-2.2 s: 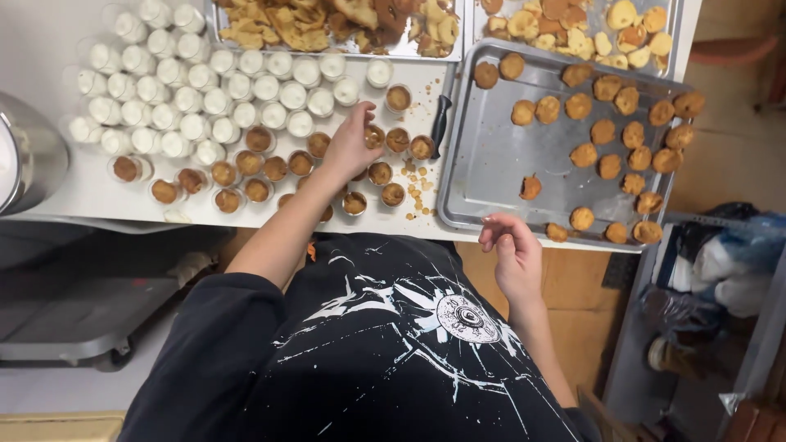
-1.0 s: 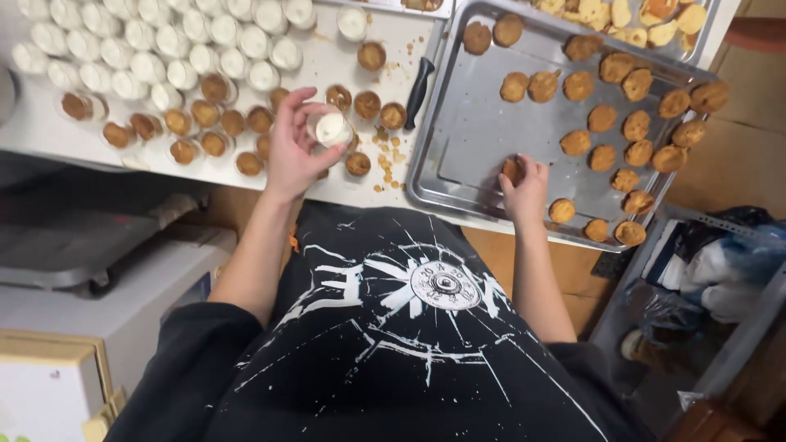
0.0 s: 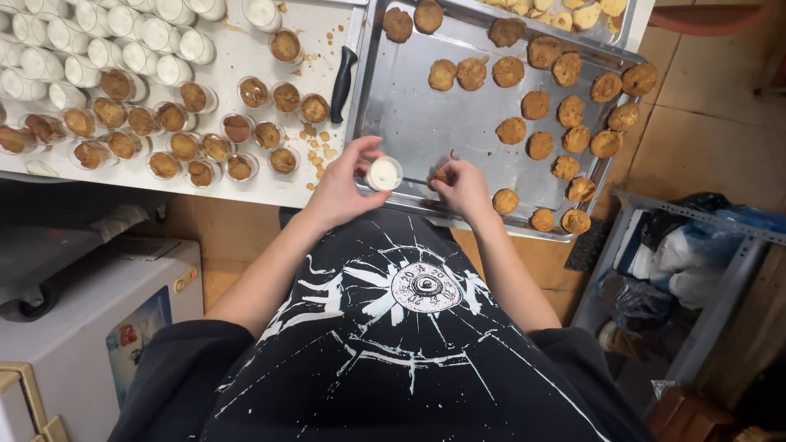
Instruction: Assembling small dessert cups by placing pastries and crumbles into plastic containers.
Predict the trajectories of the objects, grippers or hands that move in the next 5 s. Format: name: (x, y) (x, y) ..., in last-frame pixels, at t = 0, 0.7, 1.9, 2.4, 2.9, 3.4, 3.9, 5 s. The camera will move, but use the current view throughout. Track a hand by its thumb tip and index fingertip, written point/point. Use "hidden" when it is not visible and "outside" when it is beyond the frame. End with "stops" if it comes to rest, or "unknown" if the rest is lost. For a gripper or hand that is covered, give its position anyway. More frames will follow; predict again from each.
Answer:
clear plastic cup of cream: (384, 173) (412, 165) (424, 167) (425, 166) (423, 167) (406, 167) (369, 158) (347, 155)
round brown pastry: (440, 179) (428, 168) (431, 169) (432, 170) (430, 170) (409, 166) (369, 153) (345, 150)
left hand: (385, 193)/(377, 139) (416, 189)/(417, 127) (427, 190)/(429, 125) (429, 187)/(434, 122) (426, 189)/(430, 124) (408, 190)/(401, 127) (376, 180)/(353, 124) (354, 178)/(333, 122)
right hand: (433, 185)/(443, 178) (431, 165)/(440, 154) (448, 169)/(445, 152) (445, 173)/(440, 154) (436, 183)/(435, 154) (519, 58)/(523, 43) (529, 4)/outside outside

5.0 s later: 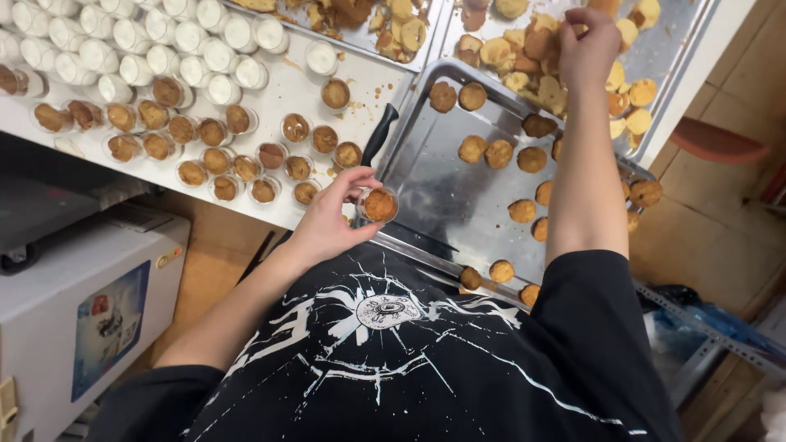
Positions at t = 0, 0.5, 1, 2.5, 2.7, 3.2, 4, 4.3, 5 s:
clear plastic cup of cream: (378, 205) (374, 203) (372, 198) (255, 167) (229, 161) (165, 147) (158, 156) (200, 150) (232, 150)
round brown pastry: (379, 205) (375, 203) (374, 198) (258, 166) (232, 161) (166, 146) (159, 156) (201, 150) (233, 150)
left hand: (381, 227)/(371, 172) (379, 226)/(365, 172) (376, 217)/(360, 164) (266, 187)/(240, 134) (241, 182)/(214, 128) (187, 169)/(135, 108) (181, 181)/(134, 121) (218, 170)/(176, 112) (244, 171)/(203, 116)
right hand: (564, 26)/(569, 18) (470, 16)/outside (509, 11)/outside (533, 16)/(545, 23) (514, 3)/outside outside (499, 56)/(495, 64) (496, 41)/(501, 45) outside

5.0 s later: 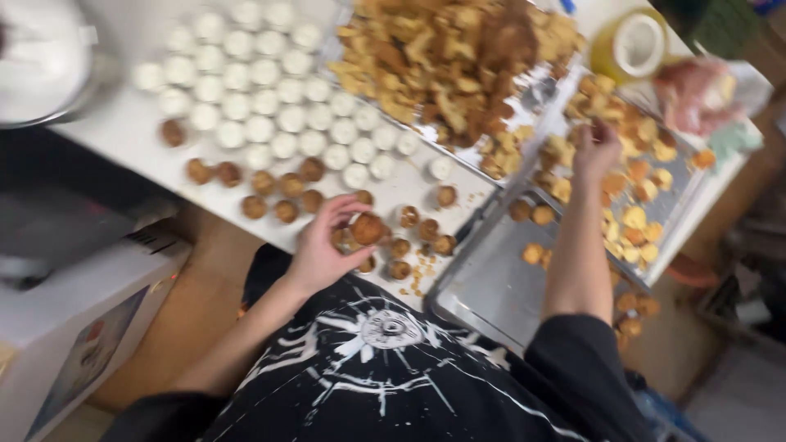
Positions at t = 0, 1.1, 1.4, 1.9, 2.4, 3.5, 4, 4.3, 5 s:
clear plastic cup of cream: (366, 230) (114, 172) (130, 168) (127, 156) (125, 150) (123, 152) (123, 152) (130, 141) (279, 250)
round brown pastry: (367, 230) (116, 172) (132, 168) (128, 156) (126, 150) (124, 152) (124, 152) (132, 141) (281, 253)
small pastry scrap: (598, 130) hidden hidden hidden hidden hidden outside outside (274, 243)
left hand: (370, 248)/(351, 196) (132, 191)/(94, 136) (144, 191)/(111, 133) (141, 179)/(107, 121) (141, 172)/(106, 113) (140, 176)/(101, 115) (139, 175)/(100, 114) (146, 164)/(105, 99) (275, 277)/(288, 205)
right hand: (581, 120)/(589, 120) outside outside outside outside outside outside outside (283, 255)/(274, 248)

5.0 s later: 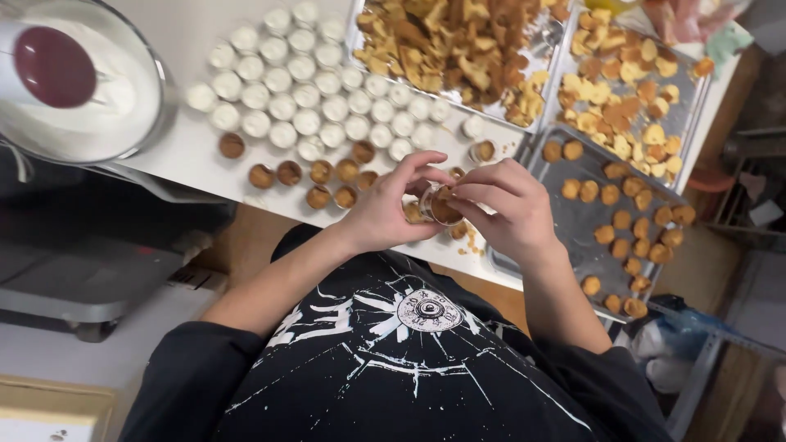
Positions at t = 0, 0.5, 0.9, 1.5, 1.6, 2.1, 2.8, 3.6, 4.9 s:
clear plastic cup of cream: (442, 204) (589, 294) (656, 332) (688, 339) (691, 337) (687, 333) (540, 251) hidden (546, 230)
round brown pastry: (445, 206) (590, 296) (658, 333) (689, 341) (691, 340) (688, 336) (541, 252) hidden (546, 229)
round brown pastry: (589, 190) (589, 190) (589, 190) (589, 190) (589, 190) (589, 190) (589, 190) (589, 190) (558, 208)
small pastry scrap: (448, 193) (538, 248) (574, 272) hidden hidden hidden hidden hidden hidden
left hand: (442, 231)/(444, 159) (528, 275)/(537, 211) (557, 298)/(578, 239) (564, 303)/(590, 247) (564, 302)/(590, 246) (557, 300)/(584, 245) (475, 254)/(484, 207) (453, 237)/(471, 211) (409, 149)/(405, 113)
right hand: (453, 204)/(457, 193) (545, 266)/(547, 251) (574, 294)/(583, 278) (581, 301)/(592, 280) (576, 303)/(589, 280) (578, 306)/(586, 277) (570, 282)/(564, 272) (598, 271)/(594, 265) (552, 205)/(555, 197)

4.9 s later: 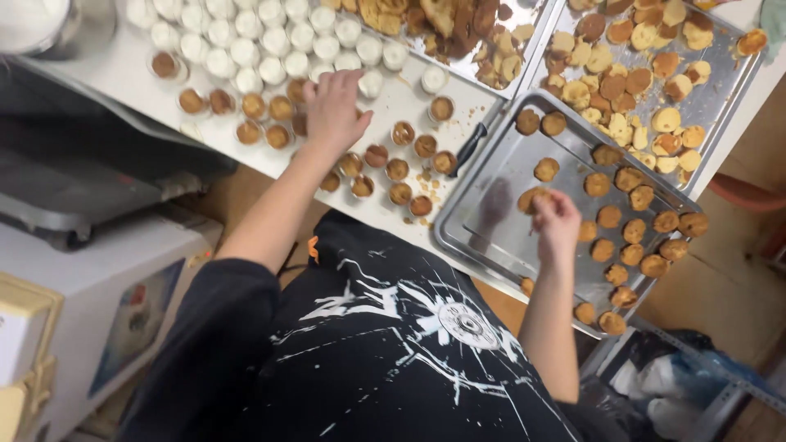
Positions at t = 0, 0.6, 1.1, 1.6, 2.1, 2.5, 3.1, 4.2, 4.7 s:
clear plastic cup of cream: (370, 83) (393, 94) (407, 101) (428, 168) (428, 187) (429, 191) (426, 191) (434, 196) (434, 198)
round brown pastry: (533, 200) (486, 216) (484, 215) (471, 201) (440, 188) (438, 194) (433, 190) (438, 194) (438, 197)
left hand: (369, 118)/(361, 77) (402, 94)/(408, 81) (394, 107)/(405, 84) (429, 192)/(435, 154) (425, 208)/(434, 167) (426, 210)/(438, 173) (427, 211)/(438, 173) (432, 215)/(443, 181) (432, 220)/(446, 183)
right hand: (538, 200)/(545, 192) (493, 219)/(500, 214) (490, 218)/(498, 214) (478, 210)/(489, 191) (449, 198)/(463, 191) (440, 201)/(449, 193) (434, 202)/(441, 187) (454, 195)/(463, 188) (445, 200)/(459, 188)

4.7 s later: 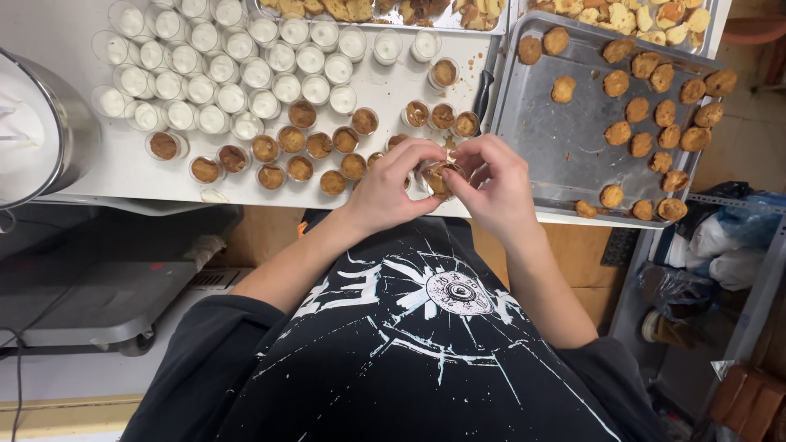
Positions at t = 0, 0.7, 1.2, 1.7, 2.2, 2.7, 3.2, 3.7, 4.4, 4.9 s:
clear plastic cup of cream: (434, 177) (442, 179) (448, 190) (456, 175) (454, 181) (470, 179) (422, 213) (397, 74) (414, 82) (414, 82)
round brown pastry: (438, 179) (445, 181) (452, 190) (460, 175) (460, 181) (477, 179) (423, 210) (397, 73) (414, 81) (414, 81)
left hand: (439, 198)/(441, 157) (441, 201)/(444, 161) (445, 213)/(456, 173) (450, 205)/(470, 161) (454, 210)/(465, 159) (453, 204)/(450, 155) (398, 126)/(422, 108) (298, 163)/(290, 148) (439, 168)/(439, 176) (533, 213)/(534, 213)
right hand: (445, 173)/(456, 157) (447, 190)/(456, 160) (453, 203)/(462, 159) (487, 187)/(476, 180) (501, 191)/(510, 140) (470, 200)/(550, 134) (429, 232)/(490, 147) (398, 86)/(410, 28) (517, 170)/(546, 146) (591, 229)/(610, 220)

